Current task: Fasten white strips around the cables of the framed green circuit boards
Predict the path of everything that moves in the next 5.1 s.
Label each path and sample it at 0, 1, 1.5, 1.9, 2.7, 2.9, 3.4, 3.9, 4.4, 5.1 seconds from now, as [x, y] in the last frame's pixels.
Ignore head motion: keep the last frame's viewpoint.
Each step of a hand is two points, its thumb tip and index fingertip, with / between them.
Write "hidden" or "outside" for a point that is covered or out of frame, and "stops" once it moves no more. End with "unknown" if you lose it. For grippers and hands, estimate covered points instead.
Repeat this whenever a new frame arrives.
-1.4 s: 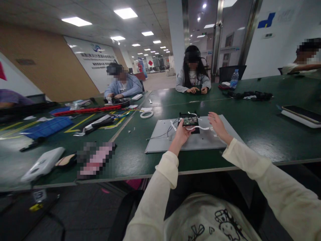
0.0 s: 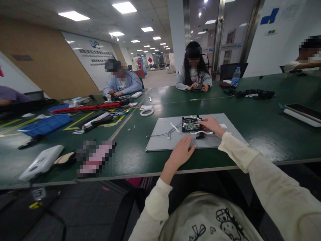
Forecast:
white strip: [198, 118] [199, 121] [197, 121] [196, 120] [194, 118] [194, 118] [194, 117] stops
left hand: [195, 146]/[194, 137] [198, 149]/[194, 139] [191, 129]/[196, 125] [187, 121]/[191, 120] [187, 121]/[189, 123] [187, 121]/[189, 123] [187, 120]/[190, 120] [185, 112]/[185, 114] [179, 114]/[180, 112] [184, 120]/[188, 114]
right hand: [199, 122]/[200, 125] [204, 120]/[201, 122] [202, 120]/[199, 122] [201, 120]/[199, 120] [194, 121]/[197, 122] [194, 120]/[197, 122] [195, 116]/[195, 118] [193, 118]/[194, 119] [195, 118]/[195, 120] [196, 119]/[196, 120]

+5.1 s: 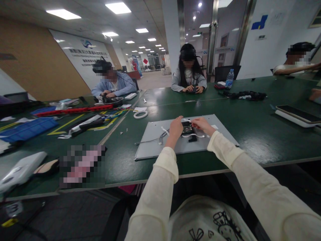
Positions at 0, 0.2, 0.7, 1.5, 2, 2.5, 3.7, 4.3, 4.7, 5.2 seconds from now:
white strip: [187, 120] [187, 120] [188, 121] [189, 122] stops
white strip: [194, 135] [194, 135] [194, 135] [194, 135] [194, 135] [194, 135] [194, 132] [194, 133] [195, 128] [194, 133]
left hand: [179, 123]/[183, 117] [179, 123]/[183, 117] [179, 124]/[184, 118] [183, 125]/[186, 123] [183, 125]/[186, 122] [183, 125]/[186, 122] [180, 123]/[184, 117] [186, 121]/[189, 120] [193, 122]/[193, 128] [191, 132]/[191, 134]
right hand: [191, 122]/[191, 123] [191, 122]/[190, 123] [191, 122]/[191, 123] [192, 123]/[191, 122] [193, 124]/[191, 122] [194, 125]/[194, 121] [193, 131]/[199, 134] [194, 135]/[198, 135] [193, 127]/[194, 128] [197, 133]/[196, 133]

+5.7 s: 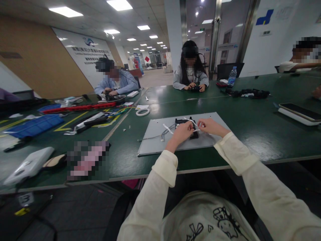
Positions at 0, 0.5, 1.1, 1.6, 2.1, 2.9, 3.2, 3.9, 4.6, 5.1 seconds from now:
white strip: [168, 129] [168, 129] [168, 129] [171, 131] [169, 130] [167, 132] [164, 134] stops
left hand: [193, 130]/[193, 129] [191, 132]/[191, 132] [185, 133]/[185, 132] [170, 119]/[170, 120] [164, 125]/[163, 125] [163, 123]/[163, 122] [162, 124]/[162, 123] [162, 127]/[164, 126] [163, 128]/[165, 126] [164, 130]/[166, 129]
right hand: [200, 128]/[198, 127] [198, 131]/[197, 128] [205, 127]/[204, 127] [201, 125]/[199, 124] [199, 126]/[198, 126] [189, 125]/[187, 124] [174, 129]/[171, 128] [166, 148]/[165, 142] [166, 149]/[165, 144] [166, 148]/[166, 145]

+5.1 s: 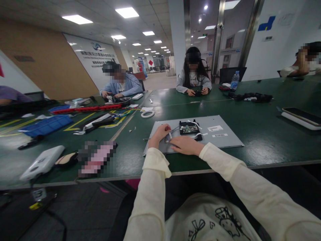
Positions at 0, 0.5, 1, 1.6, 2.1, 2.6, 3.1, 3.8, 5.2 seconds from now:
large grey panel: [191, 135] [191, 135] [191, 135] [191, 135] [191, 135] [194, 133] [222, 128] [255, 128] [263, 127]
white strip: [170, 135] [169, 134] [169, 135] [169, 134] [169, 134] [236, 111] stops
left hand: [169, 131]/[171, 130] [167, 130]/[169, 129] [167, 130]/[169, 129] [165, 129]/[166, 124] [164, 129]/[164, 122] [160, 126]/[159, 118] [162, 126]/[162, 121] [166, 128]/[167, 125] [172, 131]/[171, 133]
right hand: [172, 149]/[171, 145] [169, 147]/[168, 145] [168, 148]/[165, 146] [169, 153]/[166, 149] [173, 157]/[166, 149] [176, 148]/[169, 140] [192, 128]/[189, 123] [217, 118]/[218, 115] [233, 120]/[239, 114]

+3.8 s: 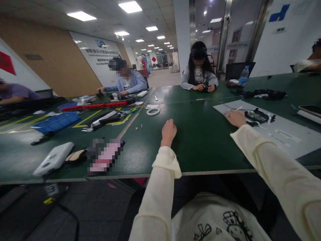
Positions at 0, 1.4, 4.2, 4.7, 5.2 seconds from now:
green circuit board in black frame with cables: [256, 116] [256, 116] hidden [261, 96] [218, 125]
large grey panel: [268, 126] [278, 124] [271, 124] stops
left hand: [173, 125]/[174, 122] [180, 128]/[178, 130] [181, 128]/[179, 130] [180, 128]/[179, 130] [179, 120]/[179, 120]
right hand: [226, 115]/[227, 112] [243, 117]/[250, 110] unknown

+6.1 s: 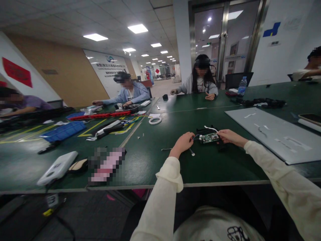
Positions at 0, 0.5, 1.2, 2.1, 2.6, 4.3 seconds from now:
right hand: [216, 134]/[216, 136] [216, 134]/[216, 135] [213, 132]/[213, 135] [217, 133]/[216, 127] [220, 134]/[220, 127] unknown

